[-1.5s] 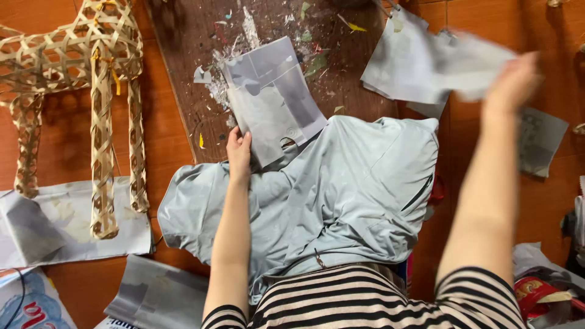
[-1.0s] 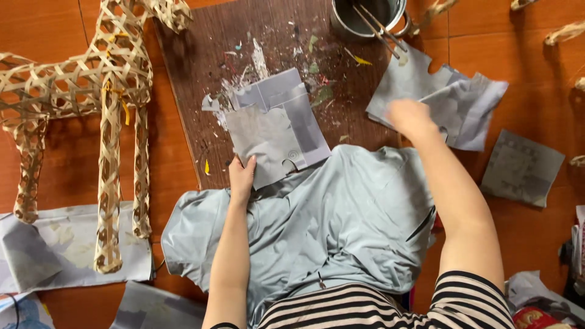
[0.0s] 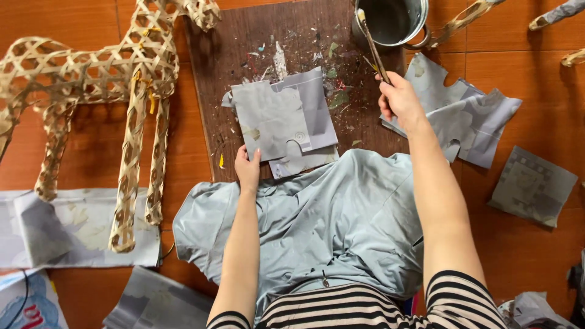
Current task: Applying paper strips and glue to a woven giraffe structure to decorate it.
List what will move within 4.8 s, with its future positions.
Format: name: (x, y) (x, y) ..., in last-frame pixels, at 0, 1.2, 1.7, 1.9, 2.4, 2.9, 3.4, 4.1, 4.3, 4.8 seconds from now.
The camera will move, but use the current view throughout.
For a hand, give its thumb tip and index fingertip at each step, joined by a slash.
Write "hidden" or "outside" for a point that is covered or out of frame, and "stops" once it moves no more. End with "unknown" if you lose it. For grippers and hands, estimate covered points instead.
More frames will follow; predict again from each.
pair of long glue brushes: (375, 50) (325, 114) (327, 137) (321, 155) (316, 146) (320, 145) (302, 137) (324, 88) (328, 108) (259, 116)
left hand: (259, 149)/(253, 144) (253, 146)/(252, 146) (251, 146)/(250, 145) (251, 147)/(251, 146) (247, 143)/(246, 144) (249, 145)/(249, 145) (249, 145)/(248, 144) (250, 145)/(248, 144) (250, 144)/(249, 143) (255, 148)/(252, 143)
right hand: (381, 85)/(375, 78) (349, 146)/(343, 127) (348, 169)/(343, 152) (343, 189)/(336, 171) (336, 179)/(329, 164) (342, 179)/(336, 160) (331, 171)/(320, 150) (341, 120)/(334, 104) (348, 136)/(341, 120) (288, 142)/(273, 124)

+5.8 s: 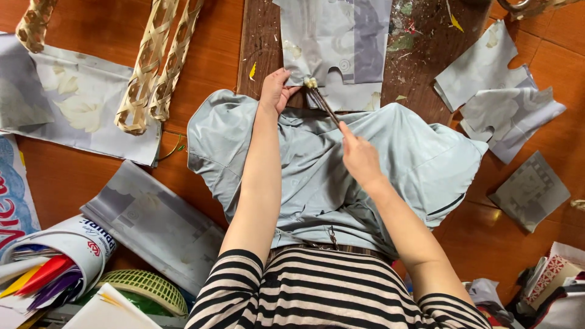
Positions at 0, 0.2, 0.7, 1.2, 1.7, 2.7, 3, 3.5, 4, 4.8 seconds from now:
woven bamboo giraffe frame: (160, 23) (160, 23) (160, 23) (160, 23) (160, 23) (160, 23) (160, 23) (160, 23) (160, 23) outside
notched grey and purple paper sheet: (331, 41) (332, 40) (334, 38) (337, 39) (333, 39) (334, 39) (333, 41) (333, 34) (334, 34) (393, 61)
pair of long glue brushes: (324, 103) (335, 102) (361, 48) (328, 37) (331, 29) (409, 21) (396, 91) outside (523, 9) (523, 9)
left hand: (289, 70)/(294, 67) (289, 70)/(295, 66) (290, 69)/(296, 64) (292, 70)/(297, 68) (290, 71)/(296, 68) (289, 74)/(296, 68) (288, 74)/(295, 70) (291, 67)/(295, 66) (289, 55)/(288, 50) (198, 60)/(206, 56)
right hand: (344, 141)/(341, 123) (354, 138)/(350, 121) (372, 86)/(371, 69) (338, 73)/(332, 70) (345, 73)/(336, 66) (406, 55)/(400, 52) (408, 123)/(403, 130) (513, 18)/(499, 7) (359, 64)/(328, 59) (438, 76)/(405, 50)

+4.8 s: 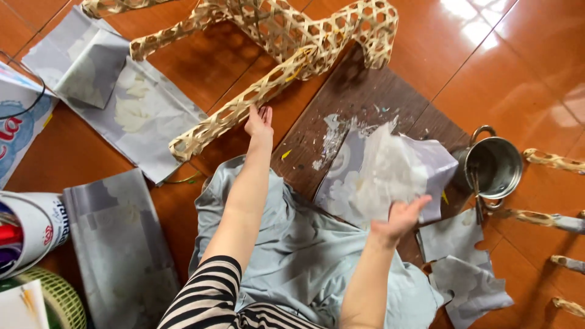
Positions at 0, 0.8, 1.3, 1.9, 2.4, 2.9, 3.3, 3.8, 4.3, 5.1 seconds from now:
woven bamboo giraffe frame: (279, 32) (289, 5) (358, 86) (398, 191) (376, 177) (368, 168) (348, 157) (355, 160) (352, 161) (348, 166)
notched grey and purple paper sheet: (402, 174) (421, 220) (440, 236) (428, 195) (400, 172) (377, 172) (371, 178) (372, 179) (369, 181) (382, 191)
left hand: (251, 102)/(258, 104) (275, 63)/(271, 52) (292, 104)/(290, 101) (347, 203)/(348, 197) (337, 162)/(342, 154) (345, 142)/(345, 135) (343, 142)/(341, 140) (344, 143)/(342, 141) (344, 145)/(343, 142) (346, 149)/(340, 144)
right hand: (430, 198)/(412, 171) (449, 242)/(428, 209) (452, 256)/(436, 226) (384, 202)/(376, 213) (359, 203)/(371, 175) (350, 209)/(365, 180) (414, 189)/(415, 184) (438, 174)/(432, 172) (437, 189)/(439, 178) (453, 195)/(483, 194)

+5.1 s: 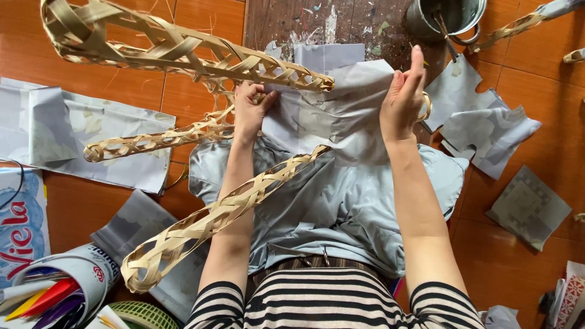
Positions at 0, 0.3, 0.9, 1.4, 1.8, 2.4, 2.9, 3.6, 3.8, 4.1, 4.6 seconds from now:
woven bamboo giraffe frame: (265, 111) (264, 112) (265, 103) (270, 102) (268, 102) (272, 97) (266, 96) (266, 98) (266, 88) stops
notched grey and purple paper sheet: (329, 111) (330, 107) (328, 98) (332, 100) (331, 99) (326, 97) (325, 99) (326, 94) (331, 72) (325, 64) (325, 66)
left hand: (278, 94)/(270, 93) (275, 93)/(271, 92) (267, 133)/(282, 132) (280, 145)/(272, 136) (307, 116)/(311, 93) (314, 56)/(315, 53) (321, 55)/(319, 50) (297, 70)/(295, 71) (294, 52)/(300, 43) (317, 118)/(306, 87) (318, 124)/(319, 116)
right hand: (396, 72)/(417, 51) (322, 125)/(321, 108) (315, 129)/(320, 82) (316, 134)/(325, 84) (319, 123)/(321, 86) (313, 126)/(321, 87) (314, 126)/(322, 80) (313, 123)/(324, 82) (319, 87)/(332, 57) (334, 47)/(342, 31) (333, 48)/(342, 32)

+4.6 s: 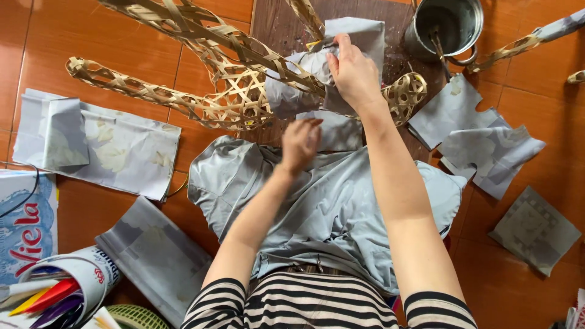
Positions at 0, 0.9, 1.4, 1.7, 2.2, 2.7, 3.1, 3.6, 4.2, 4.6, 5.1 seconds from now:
woven bamboo giraffe frame: (270, 90) (271, 114) (278, 116) (276, 117) (275, 116) (278, 116) (274, 117) (279, 112) (277, 95) (274, 93) (279, 98)
notched grey and purple paper sheet: (322, 71) (327, 131) (330, 137) (327, 141) (323, 138) (325, 147) (324, 144) (325, 127) (295, 85) (284, 82) (292, 85)
left hand: (318, 128)/(319, 120) (323, 123)/(336, 96) (330, 138)/(334, 113) (332, 132)/(334, 118) (331, 133)/(332, 114) (334, 135)/(329, 87) (329, 134)/(334, 115) (321, 101)/(324, 85) (244, 42)/(281, 13) (234, 42)/(269, 14) (249, 51)/(278, 23)
right hand: (329, 54)/(337, 40) (366, 129)/(372, 127) (365, 101)/(367, 103) (354, 98)/(356, 102) (322, 150)/(340, 115) (323, 132)/(317, 110) (372, 95)/(344, 93) (376, 109)/(367, 96) (337, 129)/(344, 123) (325, 121)/(338, 103) (332, 107)/(342, 107)

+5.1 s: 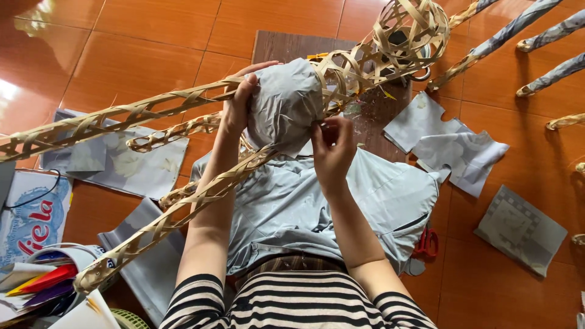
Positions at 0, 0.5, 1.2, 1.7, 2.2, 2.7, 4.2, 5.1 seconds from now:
woven bamboo giraffe frame: (274, 114) (274, 111) (280, 108) (287, 112) (289, 98) (249, 57) (245, 90) (245, 90)
notched grey and purple paper sheet: (283, 106) (287, 101) (294, 87) (303, 93) (300, 70) hidden hidden (184, 46)
pair of long glue brushes: (402, 95) (402, 95) (402, 95) (402, 95) (402, 95) (402, 95) (402, 95) (395, 60)
left hand: (253, 79)/(273, 66) (253, 75)/(272, 63) (254, 52)/(264, 56) (280, 52)/(277, 68) (270, 34)/(264, 48) (170, 65)/(187, 63) (294, 207)/(295, 210) (285, 160)/(282, 161)
right hand: (315, 124)/(323, 124) (310, 138)/(315, 121) (326, 121)/(326, 115) (300, 135)/(302, 127) (301, 114)/(305, 115) (286, 182)/(274, 158) (292, 180)/(285, 180) (400, 84)/(403, 86)

